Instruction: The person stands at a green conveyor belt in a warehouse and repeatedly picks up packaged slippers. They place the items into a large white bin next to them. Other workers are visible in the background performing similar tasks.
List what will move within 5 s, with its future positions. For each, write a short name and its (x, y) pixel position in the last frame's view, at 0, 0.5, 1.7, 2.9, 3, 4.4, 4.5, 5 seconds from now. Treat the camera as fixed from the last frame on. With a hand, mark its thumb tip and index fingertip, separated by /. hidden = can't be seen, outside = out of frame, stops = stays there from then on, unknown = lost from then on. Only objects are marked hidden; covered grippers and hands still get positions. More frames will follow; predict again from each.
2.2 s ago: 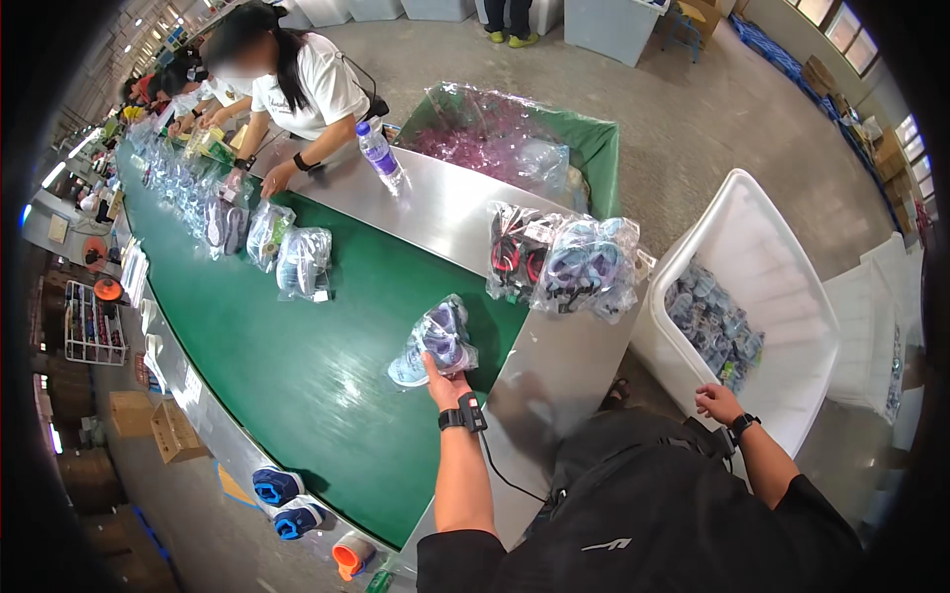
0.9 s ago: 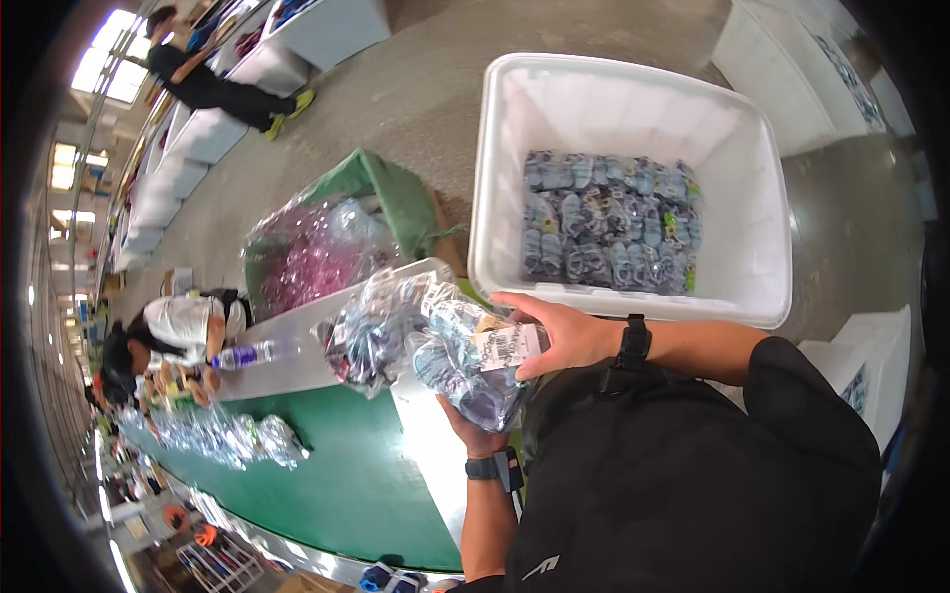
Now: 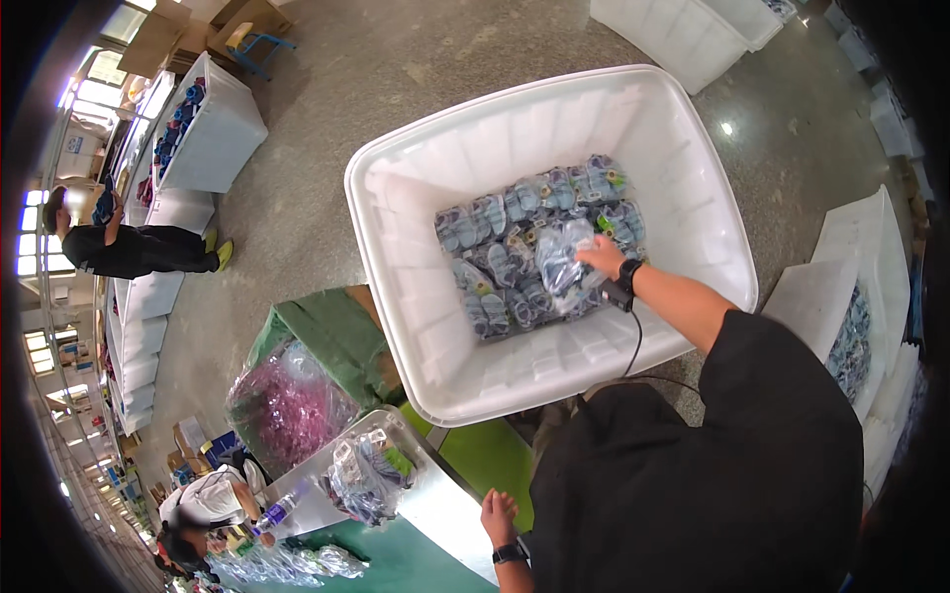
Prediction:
bagged pair of blue slippers: (341, 562) (341, 562) (341, 562) (362, 555) (363, 555) (430, 558) (419, 574) (459, 514)
left hand: (494, 495)/(495, 490) (486, 508)/(487, 505) (417, 538)/(417, 535) (383, 542)/(380, 548) (384, 542)/(381, 547) (415, 584)/(416, 550) (414, 582)/(415, 546) (426, 517)/(440, 486)
right hand: (574, 256)/(584, 243) (589, 237)/(600, 217) (593, 358)/(592, 347) (571, 445)/(576, 422) (569, 446)/(574, 422) (421, 565)/(413, 541) (426, 570)/(409, 542) (472, 496)/(447, 464)

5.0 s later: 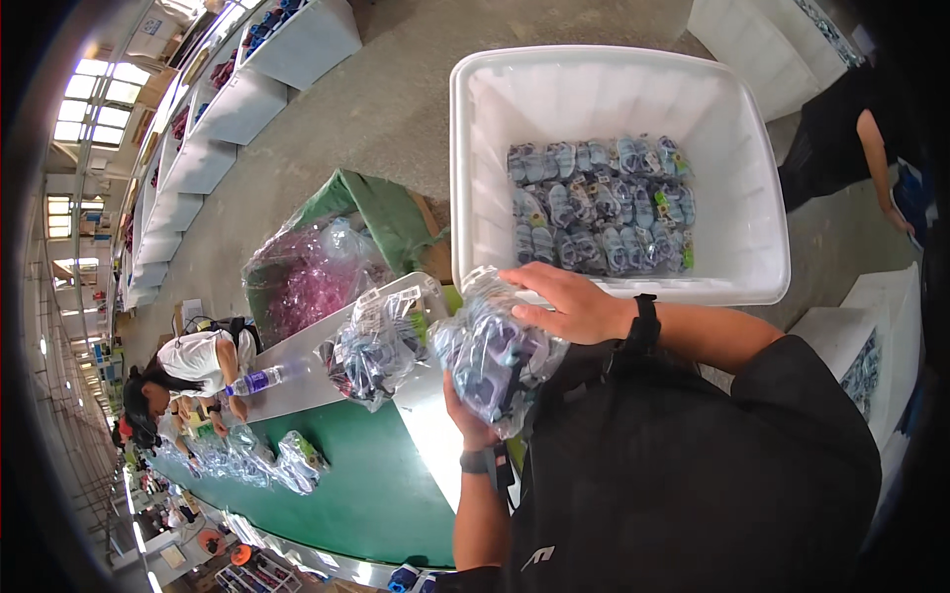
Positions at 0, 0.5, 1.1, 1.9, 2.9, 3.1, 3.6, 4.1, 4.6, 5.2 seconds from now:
bagged pair of blue slippers: (497, 350) (549, 302) (615, 130) hidden hidden hidden hidden hidden hidden hidden
bagged pair of blue slippers: (304, 457) (304, 457) (304, 457) (304, 457) (304, 457) (316, 448) (331, 456) (364, 456) (394, 453) (466, 381)
left hand: (445, 372)/(471, 343) (508, 312)/(541, 303) (500, 403)/(504, 401) (477, 426)/(480, 421) (352, 450)/(351, 450) (332, 451)/(329, 453) (357, 444)/(350, 452) (378, 471)/(381, 451) (392, 481)/(402, 452) (432, 406)/(467, 374)
right hand: (523, 323)/(505, 284) (570, 323)/(545, 287) (617, 164)/(623, 139) (631, 248)/(635, 243) (606, 294)/(607, 284) (618, 309)/(619, 298) (594, 340)/(597, 326) (573, 339)/(576, 326) (461, 400)/(457, 385) (501, 349)/(495, 352)

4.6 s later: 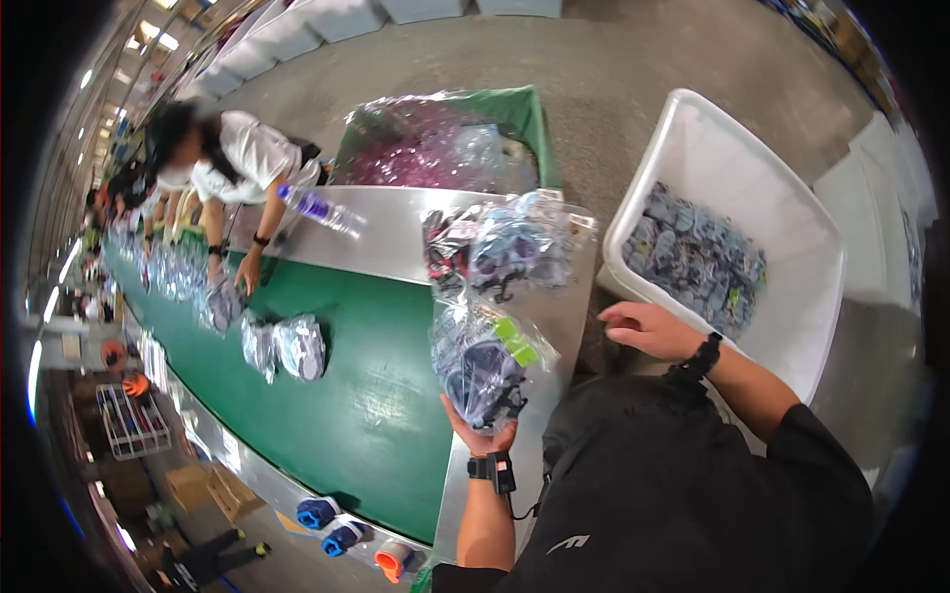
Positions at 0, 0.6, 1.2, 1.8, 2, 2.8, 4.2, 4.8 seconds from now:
bagged pair of blue slippers: (487, 360) (689, 305) (734, 277) (741, 258) (743, 215) hidden hidden hidden
bagged pair of blue slippers: (300, 347) (300, 347) (300, 347) (300, 347) (300, 347) (300, 347) (376, 367) (409, 376)
left hand: (443, 394)/(472, 367) (603, 322)/(633, 313) (677, 289)/(687, 294) (601, 370)/(590, 368) (575, 390)/(565, 391) (520, 413)/(519, 412) (418, 360)/(396, 365) (397, 397)/(406, 383)
right hand: (618, 334)/(610, 320) (694, 302)/(677, 305) (729, 279)/(707, 284) (735, 254)/(730, 260) (751, 216)/(754, 225) (717, 300)/(715, 303) (708, 324)/(706, 324) (689, 316)/(688, 317)

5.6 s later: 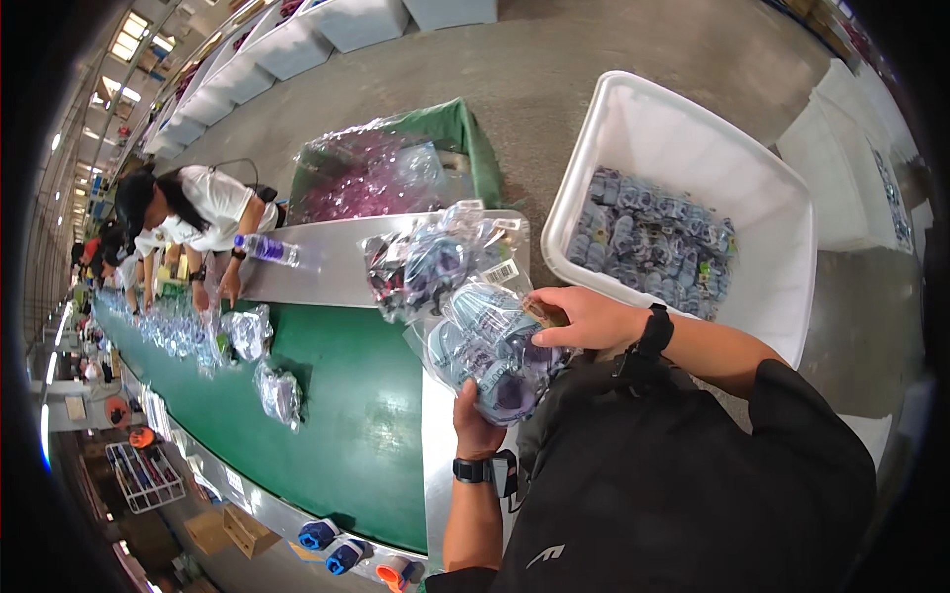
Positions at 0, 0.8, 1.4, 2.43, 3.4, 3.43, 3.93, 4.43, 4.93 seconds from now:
bagged pair of blue slippers: (490, 348) (640, 273) (632, 270) (650, 224) hidden hidden hidden hidden hidden
bagged pair of blue slippers: (279, 393) (279, 393) (279, 393) (279, 393) (309, 398) (308, 397) (328, 401) (385, 426) (381, 399)
left hand: (465, 382)/(490, 354) (589, 263)/(614, 261) (591, 294)/(596, 300) (495, 432)/(493, 433) (341, 411)/(326, 413) (334, 411)/(319, 413) (335, 403)/(321, 409) (385, 447)/(392, 424) (372, 429)/(383, 411)
right hand: (541, 339)/(530, 306) (660, 252)/(660, 266) (651, 263)/(644, 264) (660, 230)/(662, 229) (669, 299)/(669, 299) (667, 302)/(666, 302) (637, 313)/(638, 308) (619, 321)/(621, 314) (584, 311)/(585, 308)

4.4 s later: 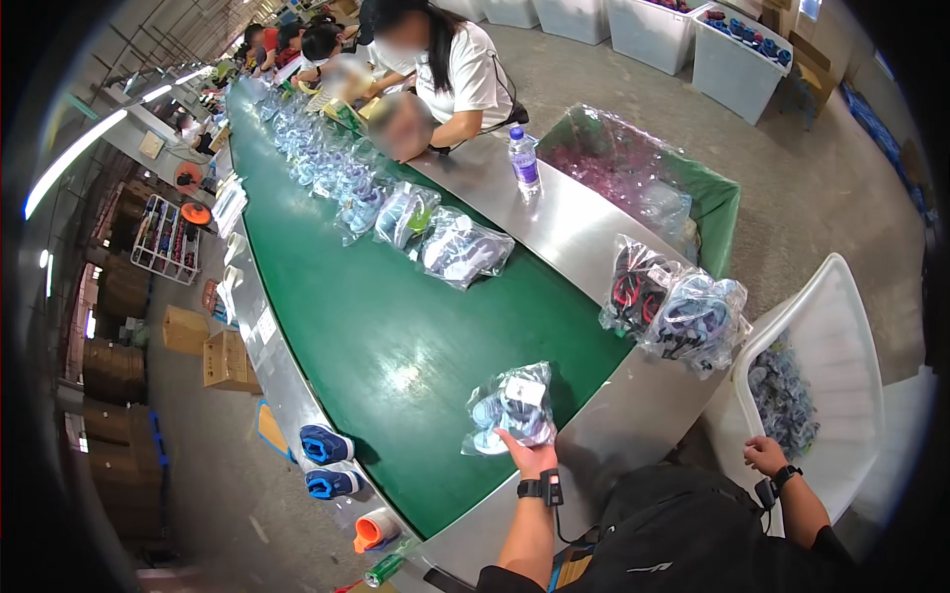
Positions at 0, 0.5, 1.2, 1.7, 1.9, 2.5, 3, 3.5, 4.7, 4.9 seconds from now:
bagged pair of blue slippers: (509, 409) (559, 392) (772, 429) (792, 463) (805, 480) (816, 462) hidden hidden hidden hidden
bagged pair of blue slippers: (465, 249) (465, 249) (465, 249) (465, 249) (465, 249) (465, 249) (465, 249) (465, 249) (526, 357) (529, 354)
left hand: (497, 430)/(514, 411) (522, 412)/(537, 400) (740, 436)/(741, 431) (721, 471)/(712, 460) (693, 474)/(683, 465) (649, 471)/(637, 465) (610, 434)/(599, 427) (518, 331)/(503, 321) (517, 364)/(469, 376) (518, 367)/(479, 373)
right hand: (747, 451)/(747, 446) (746, 429)/(743, 426) (777, 436)/(759, 422) (801, 470)/(790, 470) (816, 479)/(808, 480) (768, 497)/(766, 498) (769, 496)/(765, 501) (769, 477)/(766, 476) (750, 481)/(749, 479) (748, 485)/(747, 483)

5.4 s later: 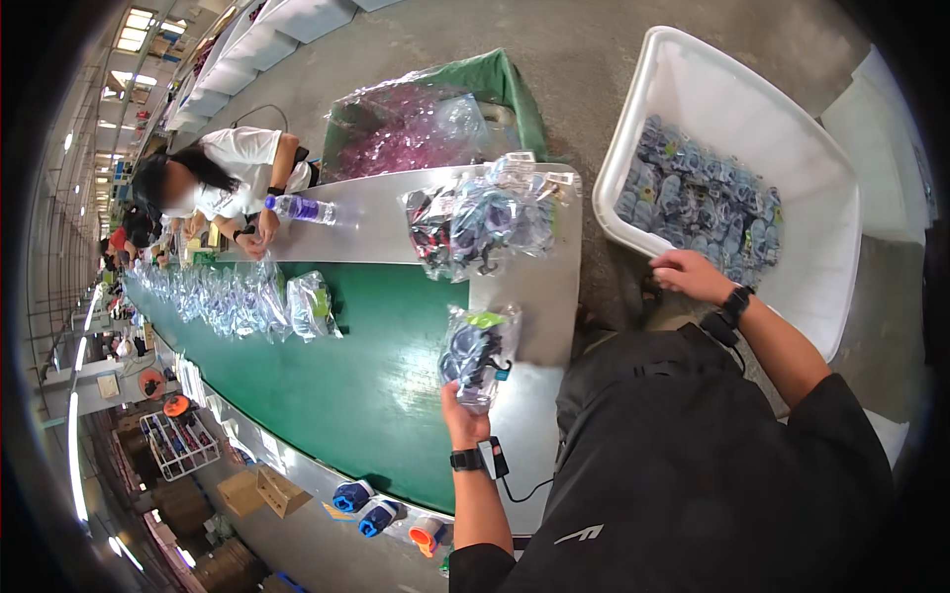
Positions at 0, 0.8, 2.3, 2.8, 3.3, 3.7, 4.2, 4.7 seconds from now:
bagged pair of blue slippers: (478, 353) (742, 239) hidden hidden hidden hidden hidden hidden
bagged pair of blue slippers: (310, 305) (310, 305) (310, 305) (322, 312) (338, 315) (389, 314) (417, 344) (574, 324)
left hand: (452, 381)/(466, 367) (624, 317)/(610, 307) (470, 345)/(465, 343) (348, 317)/(338, 319) (386, 313)/(364, 318) (419, 311)/(428, 305) (401, 372)/(418, 342) (487, 351)/(525, 318)
right hand: (662, 273)/(655, 271) (737, 245)/(733, 242) (736, 286)/(735, 285) (728, 300)/(727, 296) (723, 303)/(723, 298) (704, 304)/(704, 297) (696, 303)/(695, 300) (625, 292)/(602, 274)

